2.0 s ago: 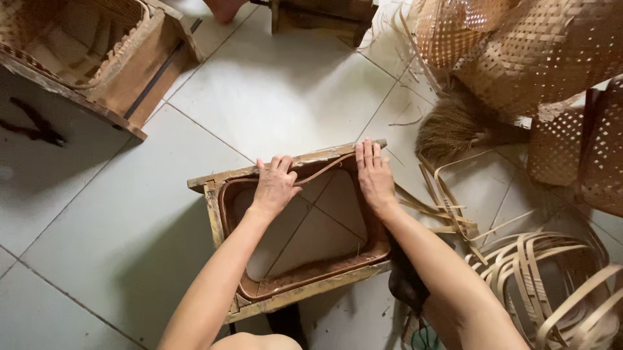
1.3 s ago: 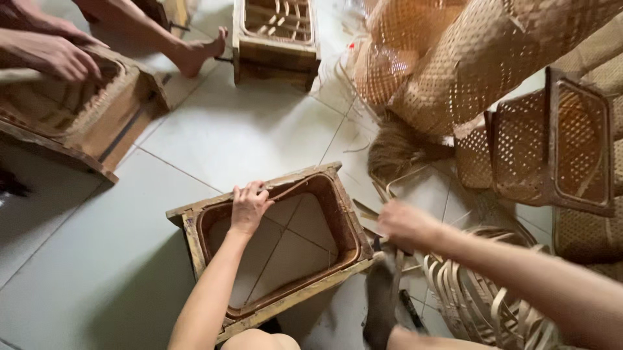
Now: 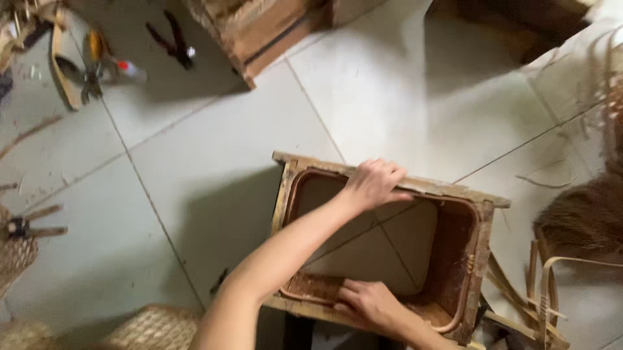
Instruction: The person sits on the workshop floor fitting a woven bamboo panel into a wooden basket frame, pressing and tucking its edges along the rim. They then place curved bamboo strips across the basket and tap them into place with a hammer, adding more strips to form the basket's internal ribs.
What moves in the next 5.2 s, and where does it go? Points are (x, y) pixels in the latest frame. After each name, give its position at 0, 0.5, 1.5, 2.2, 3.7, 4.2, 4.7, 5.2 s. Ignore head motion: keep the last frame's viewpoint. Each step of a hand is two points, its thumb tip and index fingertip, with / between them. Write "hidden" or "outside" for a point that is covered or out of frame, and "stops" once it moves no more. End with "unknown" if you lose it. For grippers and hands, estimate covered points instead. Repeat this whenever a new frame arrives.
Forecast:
woven bamboo panel loop: hidden hidden hidden hidden outside outside outside (480, 256)
rectangular bamboo rim hoop: (380, 247) (388, 250) (409, 244) (392, 234) (418, 266) stops
left hand: (414, 199)/(396, 176) (364, 335)/(375, 306) (315, 169)/(316, 156) (313, 172)/(315, 159) (81, 342)/(49, 336) outside outside (440, 326)/(499, 286)
right hand: (339, 310)/(346, 300) (399, 349)/(389, 317) (398, 191)/(404, 187) (394, 193)/(397, 189) unknown

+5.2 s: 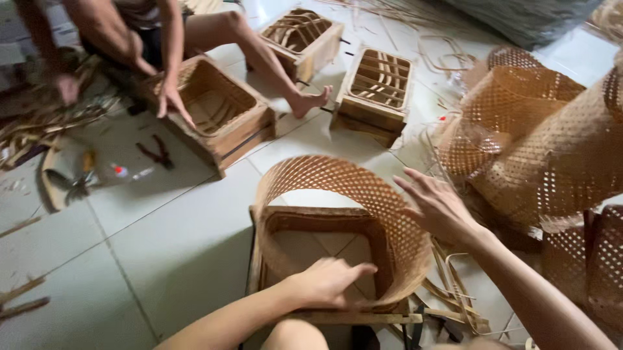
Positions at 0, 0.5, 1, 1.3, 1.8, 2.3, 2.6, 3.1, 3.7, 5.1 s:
woven bamboo panel loop: (343, 229) (337, 266) (335, 261) (336, 260) (336, 261) (340, 260) (343, 222) (326, 256) (346, 262) (332, 264)
left hand: (347, 304)/(371, 265) (320, 283)/(324, 273) (323, 242)/(324, 222) (325, 241)/(325, 224) (328, 242)/(325, 226) (329, 241)/(328, 225) (241, 206)/(224, 174) (225, 250)/(235, 232) (278, 257)/(278, 237) (316, 272)/(319, 266)
right hand: (402, 212)/(399, 175) (347, 223)/(339, 220) (345, 248)/(342, 237) (347, 253)/(343, 239) (350, 256)/(340, 240) (352, 250)/(348, 243) (352, 227)/(346, 220) (336, 266)/(322, 250) (361, 266)/(340, 256) (339, 266)/(337, 250)

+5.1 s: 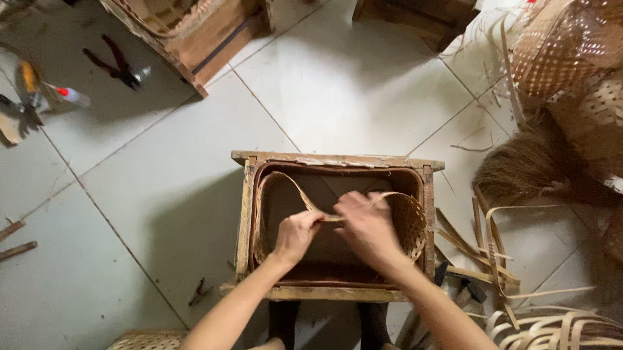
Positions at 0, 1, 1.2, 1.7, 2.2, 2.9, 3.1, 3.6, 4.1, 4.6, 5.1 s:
woven bamboo panel loop: (339, 222) (339, 228) (342, 227) (335, 224) (340, 226) (337, 224) (337, 228) (338, 228) (337, 231) (346, 236) (342, 233)
left hand: (319, 223)/(323, 216) (327, 234)/(327, 223) (344, 251)/(344, 244) (280, 178)/(269, 148) (310, 243)/(303, 199) (345, 234)/(337, 212) (327, 187)/(334, 173) (323, 194)/(338, 179) (337, 181)/(338, 181) (344, 305)/(352, 265) (339, 303)/(348, 273)
right hand: (348, 224)/(346, 206) (412, 246)/(418, 216) (412, 246)/(420, 218) (374, 206)/(364, 176) (337, 237)/(328, 227) (355, 214)/(351, 205) (402, 185)/(402, 168) (405, 191)/(413, 162) (413, 183)/(408, 158) (391, 267)/(398, 269) (329, 256)/(323, 251)

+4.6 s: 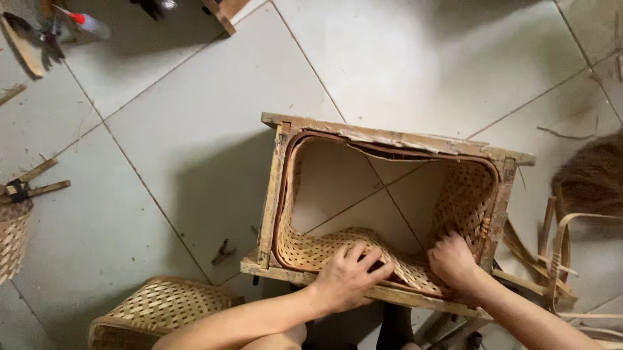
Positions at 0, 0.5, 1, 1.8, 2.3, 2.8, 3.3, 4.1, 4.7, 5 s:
woven bamboo panel loop: (385, 219) (383, 218) (377, 218) (379, 219) (367, 219) (367, 218) (372, 217) (378, 220) (372, 219) (367, 221)
left hand: (375, 301)/(392, 262) (370, 298)/(386, 269) (335, 178)/(324, 137) (306, 153)/(306, 113) (352, 301)/(372, 265) (361, 301)/(370, 272) (381, 134)/(391, 123) (388, 141)/(391, 129) (380, 136)/(386, 132) (379, 137)/(385, 131)
right hand: (430, 257)/(437, 259) (363, 239)/(356, 230) (383, 182)/(384, 163) (386, 171)/(376, 163) (353, 247)/(339, 245) (352, 258)/(338, 241) (414, 159)/(403, 145) (403, 151)/(402, 142) (406, 166)/(397, 148) (399, 158)/(398, 140)

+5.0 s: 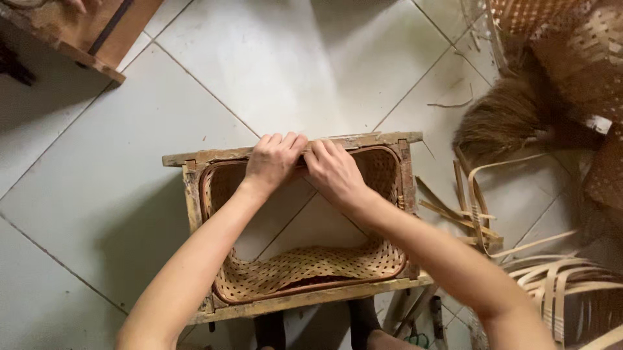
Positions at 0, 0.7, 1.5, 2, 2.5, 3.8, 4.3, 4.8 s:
woven bamboo panel loop: (305, 226) (303, 224) (300, 222) (298, 227) (292, 227) (310, 205) stops
wooden-handled knife: (417, 257) (417, 257) (417, 257) (417, 257) (417, 257) (426, 275) (436, 290) (458, 322)
left hand: (294, 145)/(298, 139) (288, 144)/(293, 137) (314, 173)/(300, 146) (310, 292)/(307, 278) (307, 294)/(306, 281) (335, 275)/(321, 271) (334, 275)/(319, 275) (332, 278)/(319, 275)
right hand: (317, 159)/(311, 144) (303, 162)/(308, 149) (289, 203)/(292, 194) (323, 294)/(318, 279) (319, 292)/(318, 280) (420, 270)/(424, 260) (428, 271)/(419, 265) (410, 289)/(402, 255)

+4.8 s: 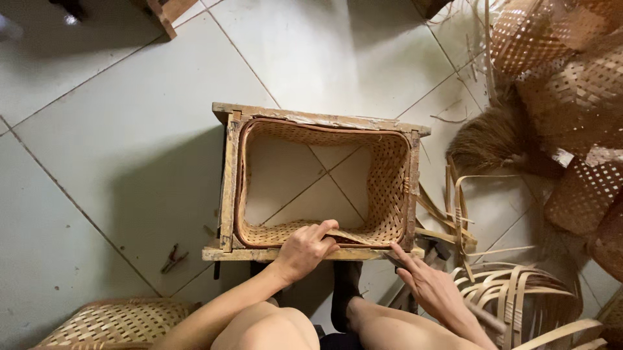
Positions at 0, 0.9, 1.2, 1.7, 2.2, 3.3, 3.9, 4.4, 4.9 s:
wooden-handled knife: (446, 294) (445, 290) (432, 278) (343, 108) (317, 91) (248, 83) (291, 257) (289, 267) (319, 278)
left hand: (337, 249)/(326, 246) (337, 250)/(326, 247) (335, 240)/(329, 234) (245, 133)/(235, 125) (246, 135)/(238, 129) (245, 136)/(225, 120) (238, 261)/(244, 234) (229, 260)/(244, 236) (232, 266)/(244, 232)
right hand: (402, 271)/(397, 241) (398, 270)/(391, 240) (402, 267)/(395, 236) (308, 122)/(294, 108) (269, 112)/(283, 111) (250, 124)/(256, 121) (263, 257)/(254, 235) (259, 263)/(252, 235) (265, 266)/(259, 235)

